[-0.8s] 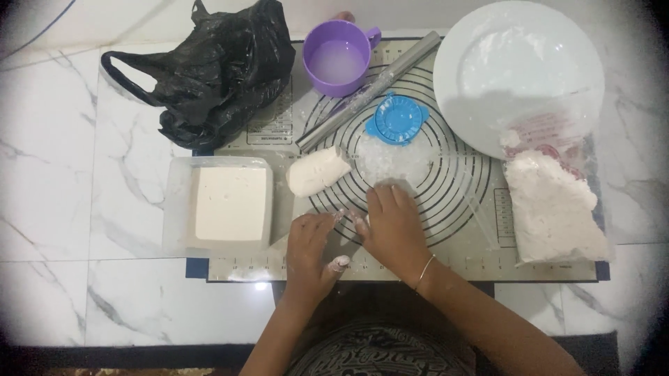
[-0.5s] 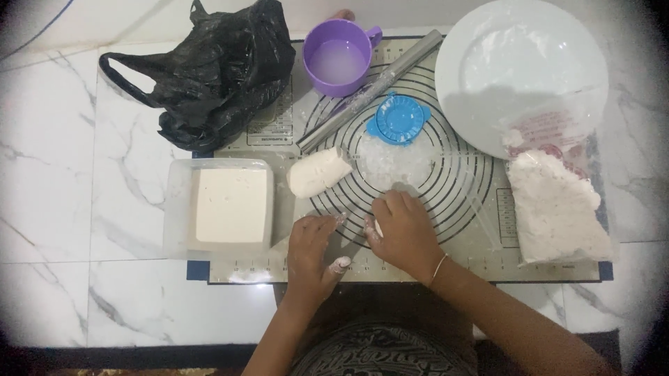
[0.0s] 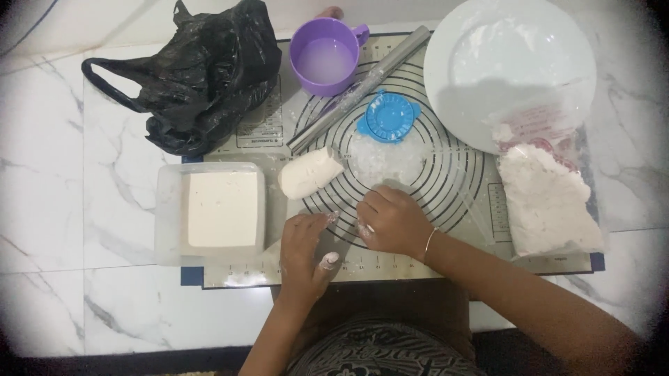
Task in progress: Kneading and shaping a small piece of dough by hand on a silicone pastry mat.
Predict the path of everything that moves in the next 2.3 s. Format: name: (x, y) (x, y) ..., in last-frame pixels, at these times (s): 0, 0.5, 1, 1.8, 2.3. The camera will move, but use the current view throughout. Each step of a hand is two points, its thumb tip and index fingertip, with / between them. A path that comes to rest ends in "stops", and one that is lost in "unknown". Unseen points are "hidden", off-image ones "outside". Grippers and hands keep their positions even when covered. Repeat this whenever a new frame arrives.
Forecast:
small piece of white dough: (371, 227) hidden hidden (384, 203) hidden
left hand: (332, 256)/(335, 219) (320, 257)/(325, 219) (327, 258)/(338, 204) (353, 222)/(349, 200) (425, 207)/(407, 186)
right hand: (357, 214)/(363, 216) (353, 209)/(363, 217) (349, 201)/(364, 209) (393, 233)/(386, 216) (434, 206)/(434, 197)

